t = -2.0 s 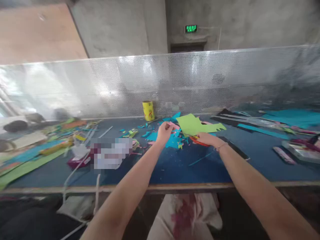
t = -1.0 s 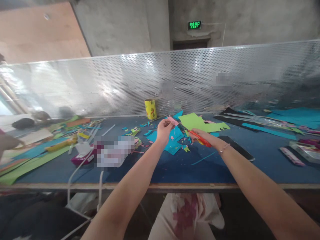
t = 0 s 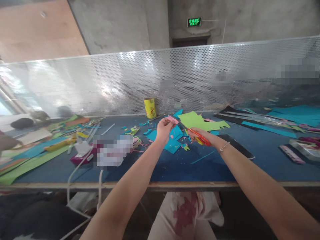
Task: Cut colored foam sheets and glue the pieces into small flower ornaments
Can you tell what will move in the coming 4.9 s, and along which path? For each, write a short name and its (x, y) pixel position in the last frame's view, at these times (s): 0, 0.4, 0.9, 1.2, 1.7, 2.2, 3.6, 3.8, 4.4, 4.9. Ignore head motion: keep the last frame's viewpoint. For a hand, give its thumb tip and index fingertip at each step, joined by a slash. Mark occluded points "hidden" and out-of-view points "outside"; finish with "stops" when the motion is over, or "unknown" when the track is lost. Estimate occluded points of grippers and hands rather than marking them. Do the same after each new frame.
orange and yellow scissors: (194, 135) (194, 135) (192, 134) (193, 135) (191, 134) (193, 131) (192, 128) (192, 128) (188, 136) (189, 136)
left hand: (175, 121)/(172, 122) (174, 121)/(171, 121) (173, 121)/(170, 122) (175, 123)/(172, 122) (175, 123)/(172, 123) (175, 123)/(173, 122) (179, 126)/(176, 122) (177, 124)/(175, 123) (171, 120)/(167, 118) (173, 120)/(167, 118)

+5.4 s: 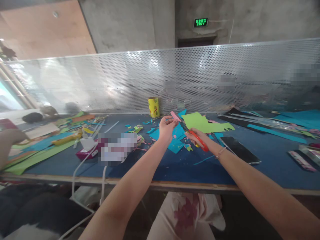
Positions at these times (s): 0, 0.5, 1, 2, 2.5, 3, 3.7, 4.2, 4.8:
orange and yellow scissors: (193, 135) (192, 136) (193, 136) (193, 136) (192, 134) (197, 136) (202, 138) (207, 136) (207, 136)
small pink foam piece: (175, 116) (174, 116) (176, 117) (179, 119) (181, 120) (183, 122) (178, 121) (183, 125) (177, 123)
left hand: (178, 121)/(172, 118) (177, 119)/(171, 118) (178, 120)/(172, 118) (181, 122)/(175, 120) (183, 125)/(177, 122) (184, 126)/(178, 122) (180, 125)/(175, 122) (184, 127)/(180, 124) (180, 127)/(175, 123)

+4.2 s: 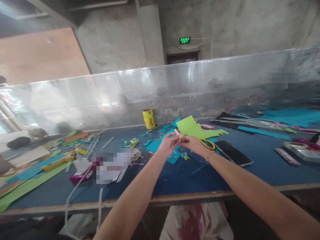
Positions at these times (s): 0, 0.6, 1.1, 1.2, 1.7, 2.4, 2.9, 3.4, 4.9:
orange and yellow scissors: (203, 143) (203, 143) (197, 142) (197, 143) (197, 141) (189, 138) (185, 145) (186, 145) (188, 138)
small pink foam piece: (178, 134) (172, 133) (174, 132) (174, 132) (175, 131) (176, 134) (170, 128) (172, 129) (174, 130)
left hand: (179, 136)/(175, 134) (175, 137)/(170, 133) (177, 138)/(174, 134) (178, 137)/(175, 134) (176, 135)/(173, 132) (178, 135)/(174, 131) (172, 130)/(170, 131) (174, 130)/(173, 132) (176, 132)/(173, 134)
right hand: (179, 144)/(179, 144) (210, 129)/(206, 125) (194, 142)/(195, 141) (195, 145)/(196, 143) (198, 143)/(202, 135) (185, 139)/(187, 135) (180, 143)/(181, 143) (180, 142)/(183, 144) (185, 135)/(188, 139)

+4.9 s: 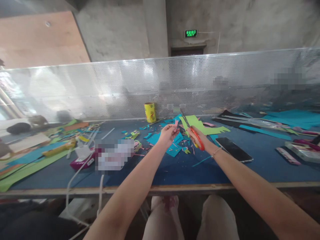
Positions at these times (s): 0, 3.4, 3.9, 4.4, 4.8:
small pink foam piece: (176, 124) (179, 126) (181, 130) (184, 133) (182, 130)
left hand: (178, 126)/(175, 127) (180, 128)/(179, 129) (183, 132)/(179, 130) (185, 137)/(185, 135) (186, 132)/(181, 129)

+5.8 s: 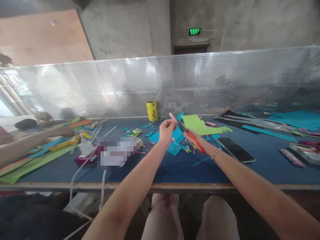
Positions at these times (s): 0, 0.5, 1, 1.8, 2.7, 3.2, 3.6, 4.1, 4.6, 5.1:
small pink foam piece: (173, 117) (174, 117) (174, 117) hidden (174, 118) (172, 118) (173, 118) (176, 119) (178, 123) (175, 121)

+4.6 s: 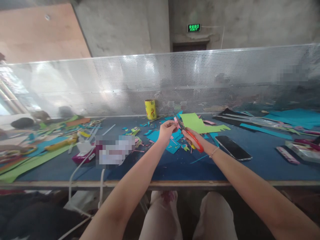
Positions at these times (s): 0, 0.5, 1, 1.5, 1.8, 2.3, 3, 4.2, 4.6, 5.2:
small pink foam piece: (177, 122) (174, 120) (173, 119) (173, 119) (173, 119) (173, 120) (172, 119) (176, 121) (174, 119) (182, 128)
left hand: (179, 125)/(177, 124) (175, 122)/(174, 121) (173, 122)/(174, 123) (174, 121)/(173, 122) (174, 121)/(174, 122) (174, 121)/(174, 122) (174, 120)/(174, 122) (178, 122)/(177, 124) (177, 123)/(175, 123) (185, 130)/(184, 130)
right hand: (182, 132)/(184, 136) (181, 133)/(184, 137) (180, 134)/(183, 136) (181, 133)/(184, 137) (181, 133)/(185, 137) (182, 133)/(185, 138) (181, 133)/(186, 136) (184, 129)/(186, 136) (185, 127)/(188, 131) (185, 131)/(187, 127)

